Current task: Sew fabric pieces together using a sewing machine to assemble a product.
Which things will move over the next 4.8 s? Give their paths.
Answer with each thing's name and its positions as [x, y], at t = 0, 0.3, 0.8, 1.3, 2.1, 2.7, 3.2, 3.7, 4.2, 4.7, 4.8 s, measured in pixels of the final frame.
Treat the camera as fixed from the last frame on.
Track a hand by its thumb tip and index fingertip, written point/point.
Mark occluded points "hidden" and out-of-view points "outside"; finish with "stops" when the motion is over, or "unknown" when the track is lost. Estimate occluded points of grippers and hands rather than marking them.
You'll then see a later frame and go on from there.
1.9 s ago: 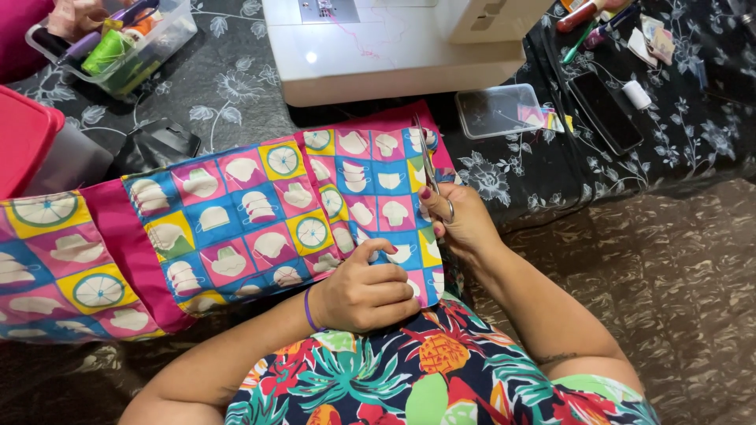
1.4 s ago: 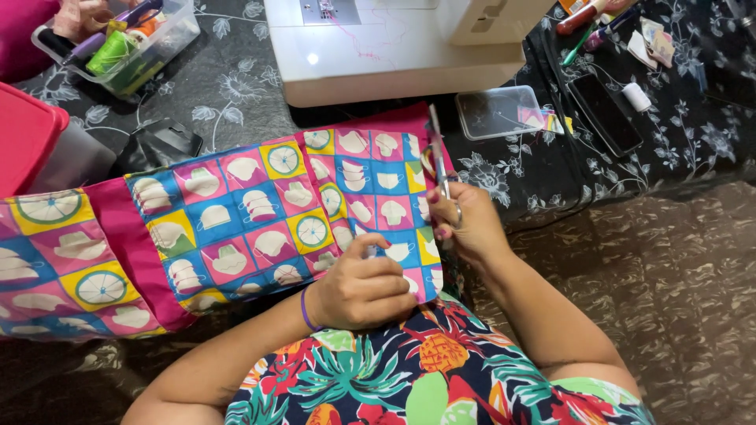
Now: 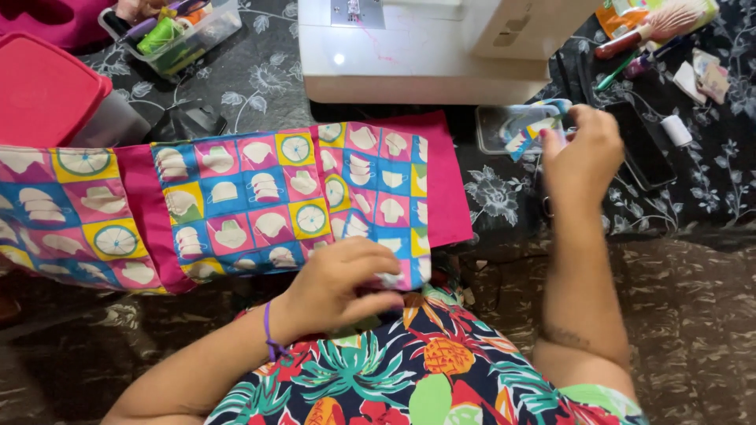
patterned fabric piece with pink backing: [254, 207] [254, 204] [249, 206] [253, 212] [364, 260] [374, 206] [368, 217] [364, 211] stops
narrow patterned fabric scrap: [534, 128] [537, 106] stops
left hand: [403, 297]/[403, 272] [401, 198]/[410, 175] [398, 302]/[414, 282] [375, 310]/[369, 302] [391, 289]/[395, 282] [282, 102]/[295, 102] [246, 148]/[273, 138] [254, 148]/[268, 122] [284, 151]/[293, 143] [299, 156]/[309, 151] [300, 157]/[310, 154]
right hand: [546, 137]/[569, 116] [433, 214]/[440, 192] [441, 178]/[409, 161] [427, 170]/[420, 168] [505, 284]/[502, 279] [514, 139]/[521, 133] [516, 160]/[523, 141] [510, 164]/[514, 157] [385, 142]/[378, 124] [363, 160]/[360, 150] [363, 161]/[360, 151]

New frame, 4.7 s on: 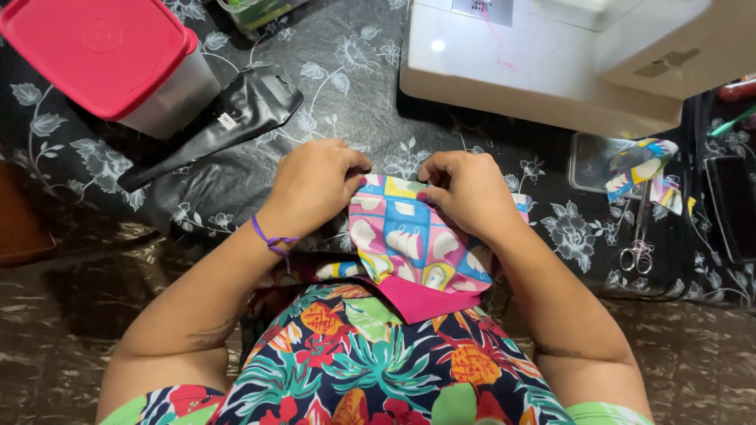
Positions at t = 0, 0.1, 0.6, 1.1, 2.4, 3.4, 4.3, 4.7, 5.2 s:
patterned fabric piece with pink backing: [408, 250] [407, 249] [410, 248] [409, 251] [409, 257] [314, 210] [386, 230] [381, 208] [357, 197]
left hand: [356, 177]/[366, 171] [357, 177]/[366, 174] [354, 181]/[366, 182] [355, 180]/[364, 183] [314, 233]/[317, 225] [305, 302]/[305, 287] [405, 238]/[387, 114] [379, 119]/[405, 121] outside/[384, 12]
right hand: [423, 192]/[422, 180] [423, 194]/[422, 181] [434, 187]/[417, 177] [430, 186]/[418, 182] [438, 188]/[420, 181] [464, 156]/[456, 152] [475, 152]/[471, 153] [485, 141]/[498, 138] [400, 212]/[416, 239]

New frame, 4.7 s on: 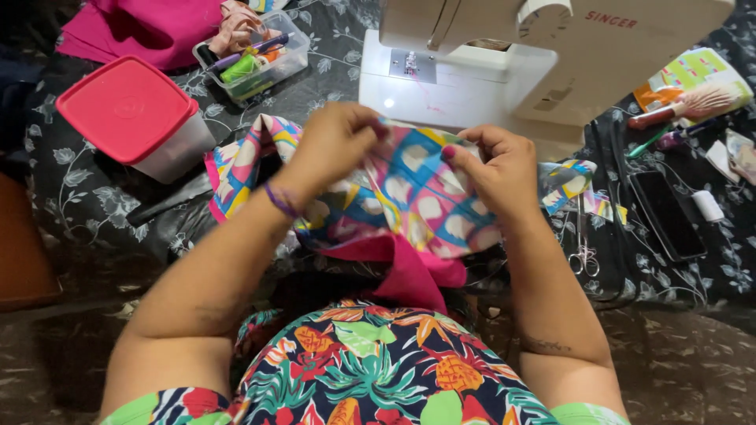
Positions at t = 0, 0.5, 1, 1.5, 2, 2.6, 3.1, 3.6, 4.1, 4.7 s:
patterned fabric piece with pink backing: [372, 207] [353, 203] [358, 203] [355, 214] [360, 206] [358, 212] stops
left hand: [365, 137]/[385, 138] [365, 56]/[366, 71] [385, 81]/[368, 88] [405, 105]/[400, 111] [402, 119]/[405, 112] [395, 128]/[402, 124] [397, 129]/[401, 121] [390, 132]/[403, 117] [391, 124]/[401, 116] [388, 129]/[401, 117]
right hand: [446, 148]/[456, 146] [387, 206]/[402, 227] [409, 102]/[420, 96] [423, 100]/[428, 107] [428, 94]/[432, 103] [434, 99]/[443, 108] [425, 98]/[435, 111] [416, 99]/[430, 113] [458, 105]/[451, 109] [459, 88]/[451, 98]

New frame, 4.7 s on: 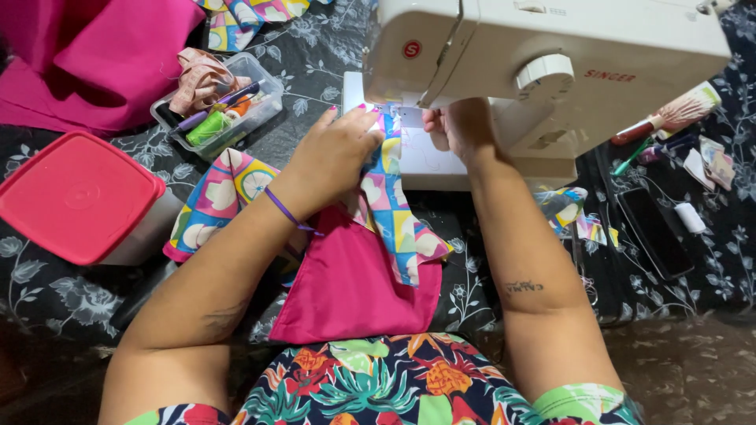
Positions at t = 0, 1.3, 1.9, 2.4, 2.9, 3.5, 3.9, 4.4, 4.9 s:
patterned fabric piece with pink backing: [348, 242] [264, 219] [264, 236] [276, 235] [268, 240] [271, 237] stops
white sewing machine dial: [545, 78] [545, 78] [542, 114] [562, 123] stops
left hand: [370, 153]/[382, 138] [378, 175]/[390, 149] [376, 193]/[384, 165] [383, 201]/[389, 173] [386, 205]/[382, 176] [386, 202]/[384, 174] [388, 202]/[388, 169] [391, 200]/[394, 156] [395, 200]/[394, 155]
right hand: [438, 101]/[430, 112] [482, 105]/[581, 81] [525, 127]/[561, 91] [522, 151]/[598, 110] [433, 220]/[435, 225] [392, 244]/[389, 239] [396, 250]/[394, 242] [393, 245]/[393, 239] [390, 241]/[393, 238]

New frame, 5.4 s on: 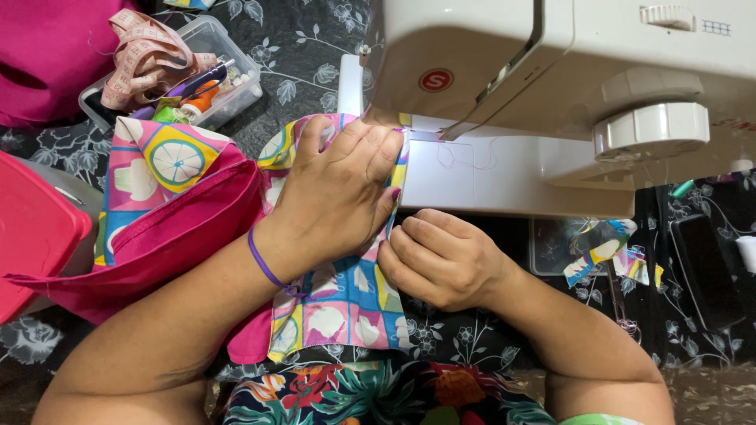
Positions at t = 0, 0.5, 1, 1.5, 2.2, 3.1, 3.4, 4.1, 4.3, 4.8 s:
patterned fabric piece with pink backing: [242, 238] [245, 239] [246, 238] [247, 237] [245, 239] [250, 235] [250, 236] [253, 235] [254, 233] [258, 225]
left hand: [397, 192]/[397, 137] [395, 187]/[396, 135] [395, 183]/[395, 133] [393, 180]/[396, 126] [394, 189]/[397, 155] [389, 176]/[404, 141] [390, 175]/[402, 140] [400, 175]/[396, 131] [396, 185]/[403, 147] [404, 182]/[408, 137]
right hand: [381, 258]/[385, 249] [376, 252]/[379, 246] [378, 252]/[380, 243] [382, 252]/[384, 241] [392, 249]/[399, 247] [397, 247]/[385, 230] [396, 248]/[385, 229] [401, 243]/[390, 230] [403, 244]/[398, 233] [467, 119]/[473, 130]

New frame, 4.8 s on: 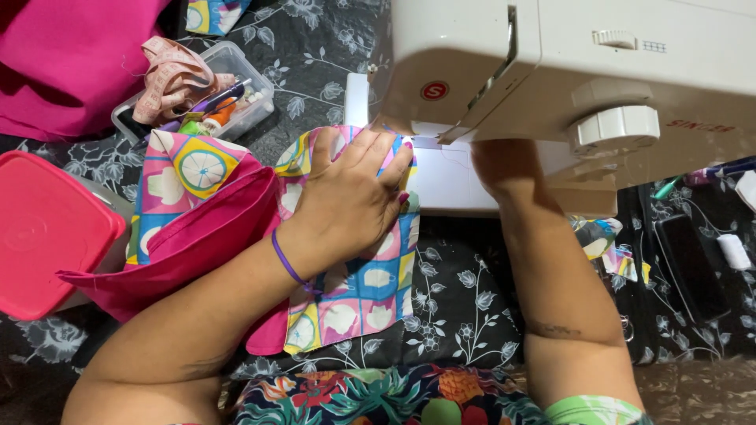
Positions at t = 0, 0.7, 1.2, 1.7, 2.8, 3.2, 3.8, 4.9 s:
patterned fabric piece with pink backing: [266, 238] [261, 238] [253, 244] [248, 254] [260, 248] [263, 249] [261, 249] [259, 239]
left hand: [403, 195]/[406, 154] [395, 195]/[402, 151] [394, 203]/[408, 159] [381, 196]/[376, 184] [384, 178]/[395, 170] [393, 177]/[396, 170] [390, 191]/[410, 165] [387, 188]/[407, 163]
right hand: [460, 136]/[466, 146] [483, 154]/[485, 156] [473, 154]/[481, 169] [398, 229]/[395, 194] [411, 224]/[397, 198] [427, 214]/[405, 194] [428, 214]/[415, 204] [459, 145]/[459, 149]

